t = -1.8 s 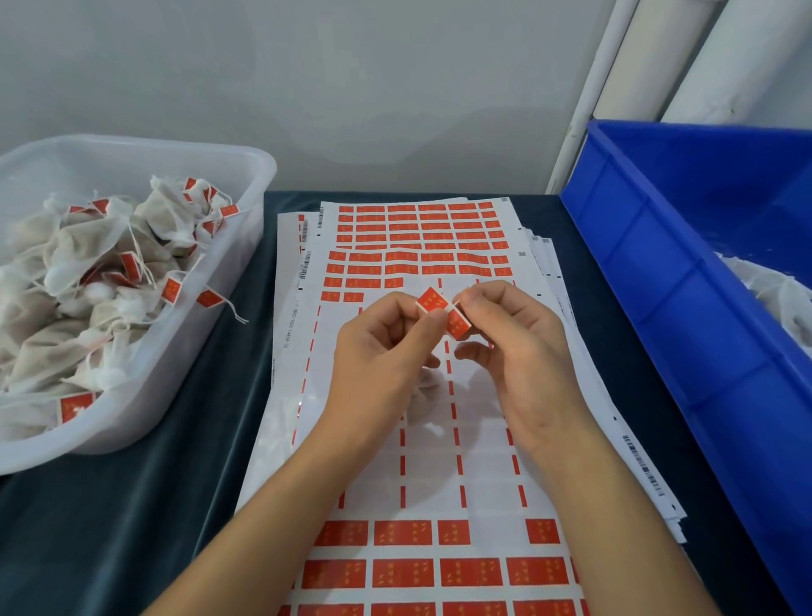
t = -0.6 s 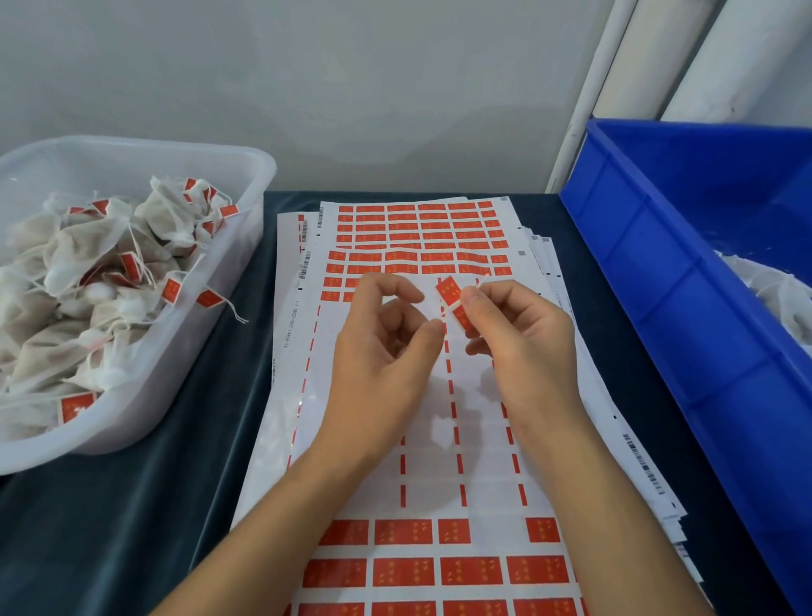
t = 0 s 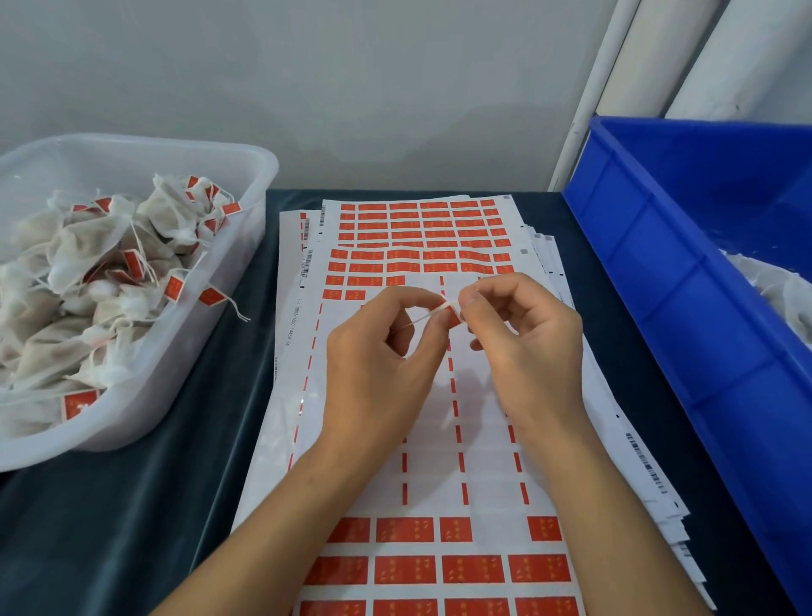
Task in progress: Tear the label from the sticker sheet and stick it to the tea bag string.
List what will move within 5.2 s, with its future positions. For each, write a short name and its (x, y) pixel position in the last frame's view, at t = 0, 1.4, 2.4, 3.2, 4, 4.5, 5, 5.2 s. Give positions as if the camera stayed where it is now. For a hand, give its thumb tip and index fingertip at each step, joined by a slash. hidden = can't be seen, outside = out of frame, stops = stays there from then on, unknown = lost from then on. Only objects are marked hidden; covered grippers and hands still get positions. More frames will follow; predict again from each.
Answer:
red label: (452, 316) (453, 330) (454, 330) (451, 326) (450, 338) stops
left hand: (445, 309)/(442, 301) (438, 318)/(449, 327) (437, 319)/(447, 327) (433, 319)/(439, 331) stops
right hand: (467, 291)/(464, 293) (467, 297)/(461, 298) (467, 296)/(461, 297) (463, 305)/(451, 301) (450, 315)/(443, 323) (447, 320)/(441, 328) (449, 315)/(443, 323) (448, 317)/(443, 322)

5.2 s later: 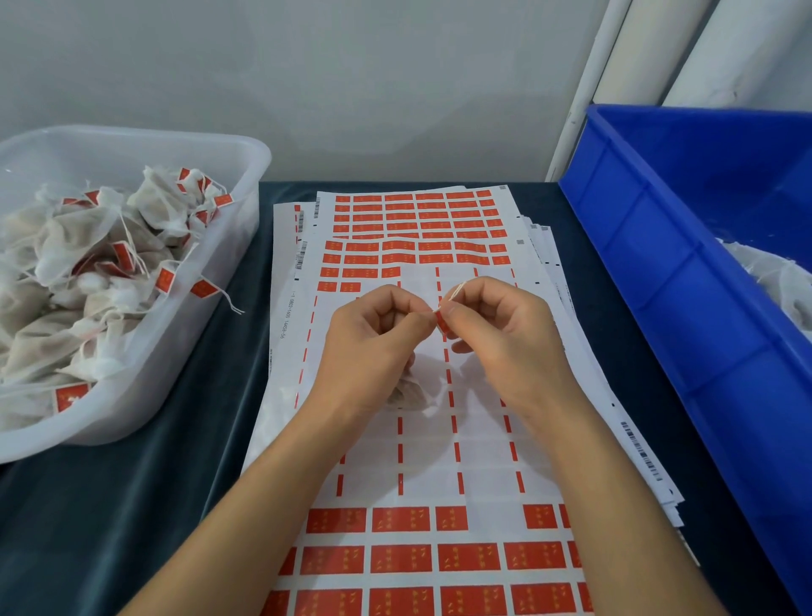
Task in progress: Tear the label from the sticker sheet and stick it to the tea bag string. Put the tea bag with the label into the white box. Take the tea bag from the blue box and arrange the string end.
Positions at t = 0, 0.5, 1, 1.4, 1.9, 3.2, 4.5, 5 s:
sticker sheet with red labels: (428, 433) (428, 433) (428, 433) (428, 433) (428, 433) (428, 433) (469, 404) (473, 405)
left hand: (427, 313)/(436, 323) (431, 311)/(439, 323) (430, 313)/(440, 324) (431, 310)/(436, 318) (405, 339)/(393, 347) (107, 210)/(91, 130) (484, 347)/(476, 317) (485, 347)/(470, 315)
right hand: (443, 307)/(437, 312) (445, 307)/(440, 315) (447, 307)/(440, 318) (449, 302)/(444, 310) (435, 299)/(437, 302) (215, 355)/(174, 253) (585, 212)/(592, 196) (733, 288)/(731, 269)

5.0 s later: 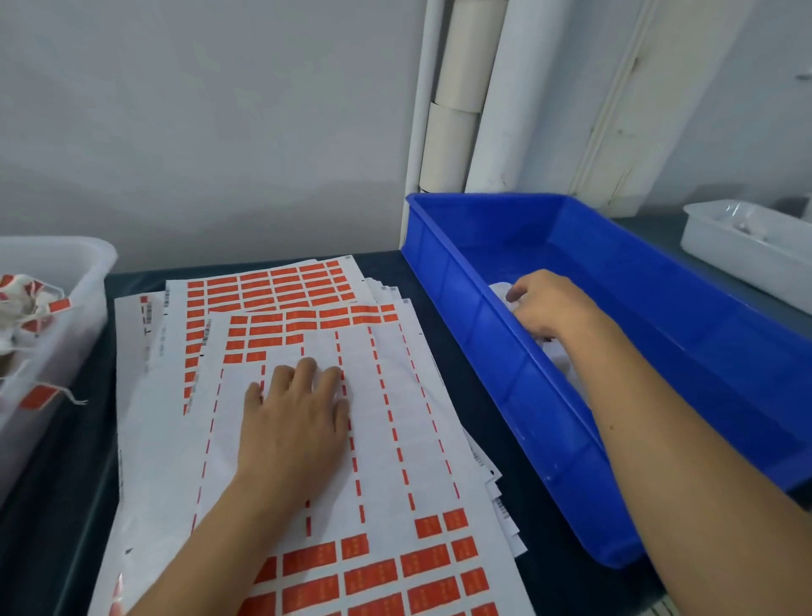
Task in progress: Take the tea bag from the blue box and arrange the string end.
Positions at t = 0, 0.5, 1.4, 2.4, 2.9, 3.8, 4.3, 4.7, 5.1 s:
white mesh tea bag: hidden (501, 291) (495, 255) (293, 363) (303, 361) (286, 382) (325, 374) (340, 377) (325, 386)
sticker sheet with red labels: (337, 453) (340, 446) (287, 480) stops
left hand: (346, 400)/(333, 374) (347, 399)/(331, 375) (345, 394)/(326, 368) (294, 355)/(288, 359) (296, 353)/(293, 343) (305, 359)/(307, 364) (324, 368)/(329, 387) (342, 379)/(346, 393) (351, 384)/(340, 389)
right hand: (510, 321)/(510, 307) (502, 286)/(510, 300) (515, 217)/(518, 220) (325, 333)/(321, 332) (324, 329)/(321, 325) (289, 352)/(291, 344) (342, 320)/(337, 332) (401, 299)/(399, 316) (380, 294)/(372, 306)

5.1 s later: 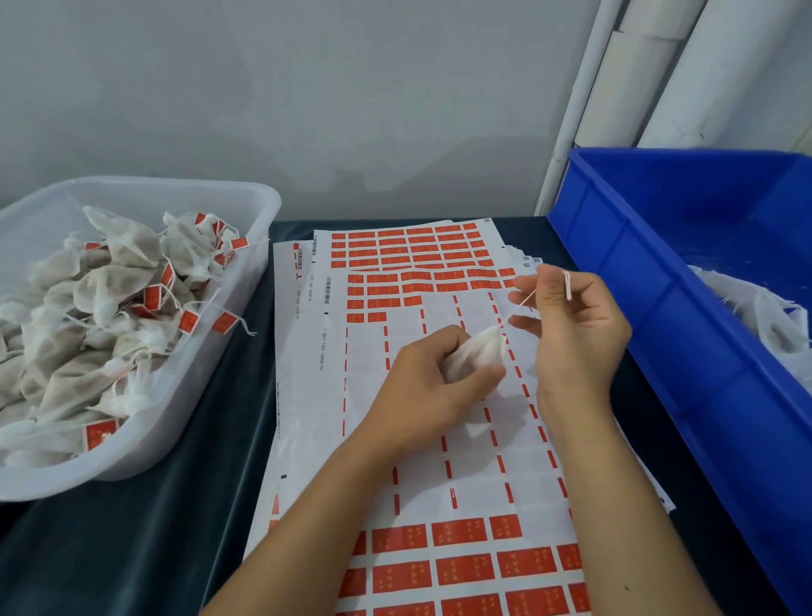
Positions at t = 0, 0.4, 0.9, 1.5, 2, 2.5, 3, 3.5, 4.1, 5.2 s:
white mesh tea bag: (473, 357) (484, 355) (452, 349) (450, 334) (445, 339) (468, 360) (484, 365) (479, 370) (456, 345) (428, 322)
left hand: (504, 360)/(488, 364) (502, 357)/(493, 361) (462, 324)/(467, 324) (464, 321)/(484, 327) (439, 315)/(479, 327) (461, 330)/(492, 351) (473, 347)/(497, 372) (491, 347)/(497, 371) (462, 322)/(475, 345) (428, 299)/(447, 297)
right hand: (554, 261)/(541, 275) (574, 268)/(559, 273) (510, 278)/(487, 278) (463, 304)/(458, 298) (459, 301)/(453, 286) (473, 294)/(468, 300) (521, 283)/(502, 304) (539, 272)/(542, 249) (476, 312)/(462, 294) (448, 338)/(451, 330)

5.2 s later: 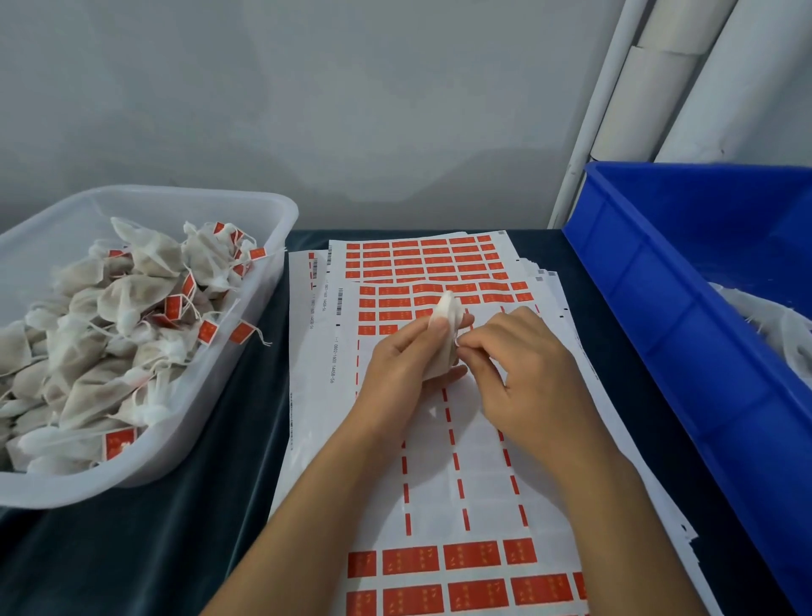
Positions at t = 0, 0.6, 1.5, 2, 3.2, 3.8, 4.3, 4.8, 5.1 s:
white mesh tea bag: (443, 337) (469, 371) (474, 368) (452, 342) (443, 352) (438, 369) (439, 367) (459, 371) (462, 375)
left hand: (444, 313)/(462, 311) (488, 363)/(487, 383) (483, 359)/(486, 365) (465, 324)/(472, 338) (454, 327)/(475, 347) (460, 343)/(473, 357) (445, 339)/(454, 335) (452, 345)/(483, 351) (463, 349)/(495, 360)
right hand: (463, 354)/(466, 345) (478, 333)/(480, 335) (490, 327)/(484, 334) (473, 335)/(462, 339) (458, 342)/(459, 328) (463, 357)/(460, 342) (484, 333)/(479, 337) (555, 307)/(540, 317) (539, 311)/(521, 316)

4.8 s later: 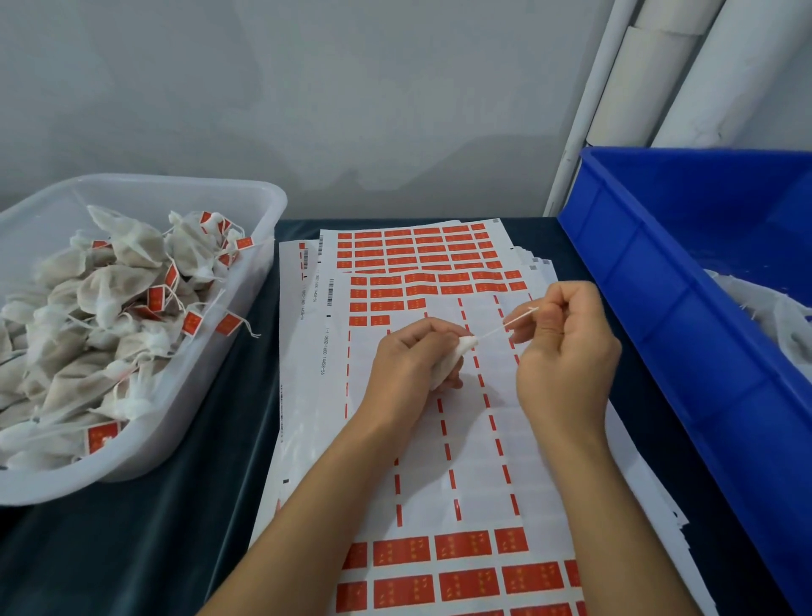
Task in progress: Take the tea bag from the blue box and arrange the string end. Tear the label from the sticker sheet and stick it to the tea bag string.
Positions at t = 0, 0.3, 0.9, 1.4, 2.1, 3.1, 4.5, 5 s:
white mesh tea bag: (450, 361) (454, 365) (458, 389) (385, 357) (360, 353) (371, 356) hidden hidden
sticker sheet with red labels: (431, 458) (431, 458) (431, 458) (431, 458) (457, 438) (468, 427) stops
left hand: (444, 335)/(475, 340) (455, 339)/(486, 350) (474, 338)/(491, 352) (388, 300)/(398, 312) (341, 292)/(356, 299) (356, 304)/(371, 314) (365, 308)/(379, 316) (364, 308)/(379, 316)
right hand: (547, 295)/(532, 305) (531, 300)/(513, 305) (538, 300)/(517, 301) (499, 305)/(492, 292) (412, 326)/(440, 296) (419, 300)/(438, 301) (421, 293)/(441, 293) (422, 293)/(439, 294)

